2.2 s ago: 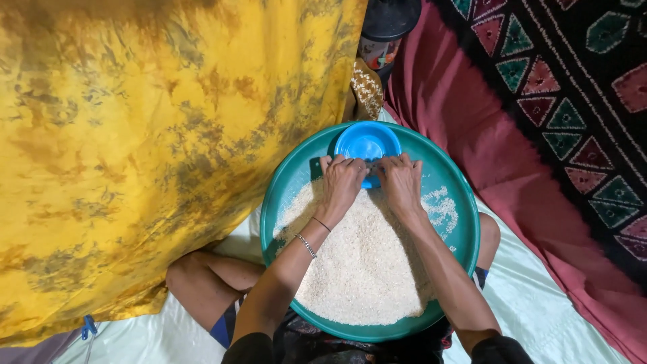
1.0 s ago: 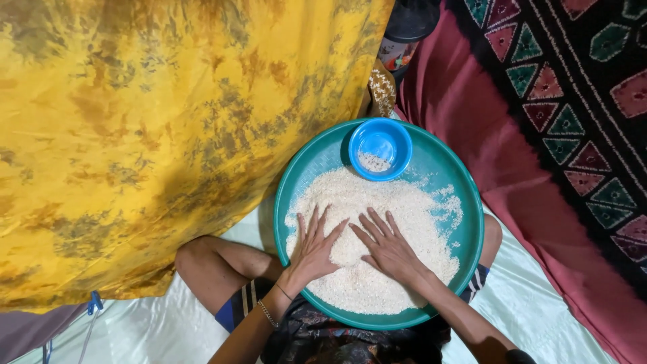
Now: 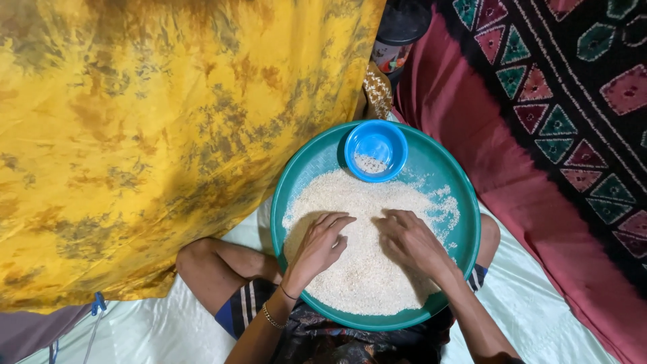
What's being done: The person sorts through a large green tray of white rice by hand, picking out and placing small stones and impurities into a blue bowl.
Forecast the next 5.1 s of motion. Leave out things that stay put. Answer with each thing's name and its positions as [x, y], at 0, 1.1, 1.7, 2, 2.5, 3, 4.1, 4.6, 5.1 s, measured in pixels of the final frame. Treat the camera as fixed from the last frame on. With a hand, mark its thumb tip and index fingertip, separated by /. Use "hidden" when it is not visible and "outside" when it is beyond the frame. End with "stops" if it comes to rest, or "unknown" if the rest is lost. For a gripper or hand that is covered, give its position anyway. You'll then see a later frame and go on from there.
pile of white rice: [364, 241] [366, 243] [364, 236] [363, 233] [362, 232] [359, 234] [355, 232] [353, 229] [363, 244]
left hand: [345, 238]/[356, 221] [337, 239]/[340, 207] [341, 272]/[335, 214] [325, 242]/[332, 208] [325, 228]/[326, 208] [319, 230]/[322, 220] [333, 233]/[331, 232] [323, 226]/[323, 224] [345, 199]/[345, 196]
right hand: [385, 240]/[376, 227] [391, 242]/[373, 213] [394, 268]/[385, 219] [402, 242]/[388, 213] [399, 210]/[394, 205] [389, 207]/[386, 204] [386, 213]/[384, 211] [377, 212]/[376, 214] [385, 192]/[384, 189]

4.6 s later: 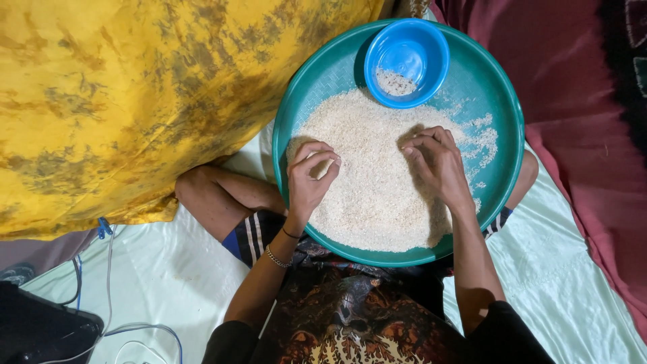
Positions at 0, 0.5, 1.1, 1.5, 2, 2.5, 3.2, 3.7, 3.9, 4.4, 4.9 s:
pile of white rice: [374, 170] [384, 189] [384, 189] [384, 189] [384, 189] [365, 172] [363, 169] [362, 166] [359, 165] stops
left hand: [339, 161]/[338, 159] [369, 131]/[368, 128] [402, 90]/[411, 88] [396, 92]/[409, 88] [317, 149]/[325, 145] [314, 167]/[318, 157] [326, 160]/[332, 146] [332, 139]/[341, 142] [346, 154]/[354, 143] [321, 159]/[323, 147] [304, 154]/[309, 145]
right hand: [407, 149]/[405, 150] [421, 124]/[420, 120] [427, 92]/[425, 89] [429, 94]/[422, 91] [384, 142]/[379, 138] [343, 175]/[341, 168] [367, 172]/[352, 152] [384, 166]/[369, 140] [388, 170]/[373, 147] [373, 145]/[370, 141] [349, 140]/[347, 136]

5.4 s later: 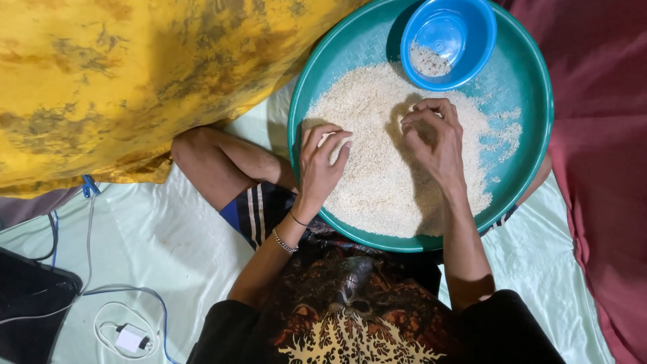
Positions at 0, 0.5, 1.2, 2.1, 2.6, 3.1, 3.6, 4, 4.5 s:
pile of white rice: [386, 150] [396, 146] [398, 148] [408, 182] [408, 182] [410, 169] [412, 162] [406, 158] [406, 161]
left hand: [348, 142]/[350, 134] [395, 178]/[389, 174] [380, 164]/[382, 163] [448, 71]/[448, 70] [445, 67]/[463, 50] [396, 129]/[392, 119] [394, 155]/[386, 120] [389, 135]/[383, 96] [389, 134]/[389, 108]
right hand: [405, 126]/[404, 124] [430, 142]/[426, 138] [431, 144]/[428, 142] [467, 70]/[469, 68] [473, 75]/[465, 64] [421, 139]/[421, 121] [421, 167]/[427, 143] [424, 148]/[432, 126] [419, 160]/[425, 125]

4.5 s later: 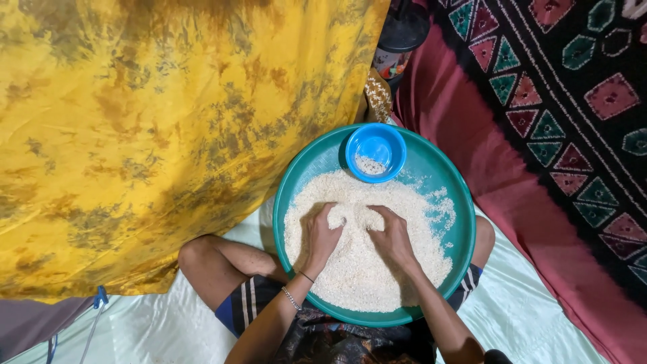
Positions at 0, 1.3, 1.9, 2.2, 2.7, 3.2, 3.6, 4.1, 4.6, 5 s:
left hand: [343, 221]/[339, 202] [337, 240]/[342, 211] [344, 207]/[332, 190] [349, 208]/[336, 192] [352, 214]/[349, 204] [342, 229]/[342, 205] [337, 233]/[337, 213] [322, 228]/[333, 214] [326, 227]/[336, 216] [330, 221]/[336, 214]
right hand: [368, 234]/[365, 208] [399, 243]/[380, 216] [392, 208]/[399, 198] [371, 217]/[380, 201] [364, 230]/[362, 214] [376, 237]/[375, 221] [386, 237]/[386, 221] [396, 220]/[393, 215] [396, 204]/[392, 205] [398, 211]/[392, 203]

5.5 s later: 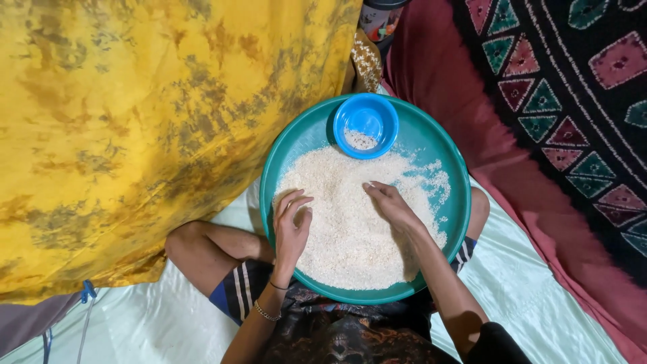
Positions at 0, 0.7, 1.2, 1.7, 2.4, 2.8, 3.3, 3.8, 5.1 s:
pile of white rice: [356, 218] [358, 217] [354, 215] [349, 212] [348, 214] [347, 213] [348, 217] [349, 218] [359, 235]
left hand: [309, 208]/[313, 198] [302, 209]/[305, 200] [301, 209]/[304, 200] [304, 211]/[308, 202] [305, 210]/[308, 201] [304, 211]/[306, 202] [321, 185]/[325, 182] [328, 185]/[329, 184] [357, 135]/[363, 133]
right hand: [365, 185]/[371, 187] [349, 187]/[340, 186] [340, 203]/[331, 195] [363, 193]/[356, 187] [351, 194]/[350, 189] [352, 191]/[351, 190] [362, 194]/[361, 193] [364, 194]/[363, 194] [377, 142]/[377, 142]

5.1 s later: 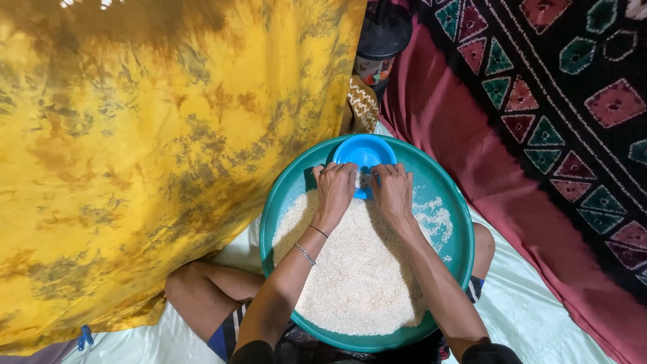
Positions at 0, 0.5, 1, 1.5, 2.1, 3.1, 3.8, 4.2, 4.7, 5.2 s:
pile of white rice: [358, 271] [358, 271] [355, 263] [355, 264] [360, 260] [353, 256] [353, 257] [355, 261] [355, 263] [358, 269]
left hand: [353, 171]/[358, 169] [352, 177]/[357, 170] [318, 205]/[317, 187] [337, 211]/[340, 192] [333, 232]/[339, 230] [300, 232]/[306, 224] [300, 230]/[305, 223] [350, 216]/[349, 212] [352, 205]/[348, 209] [343, 185]/[345, 185]
right hand: [373, 176]/[373, 176] [375, 182]/[373, 175] [389, 204]/[398, 187] [370, 217]/[370, 195] [353, 243]/[345, 230] [348, 229]/[344, 225] [364, 213]/[363, 213] [392, 212]/[389, 212] [395, 214]/[392, 213] [371, 189]/[370, 189]

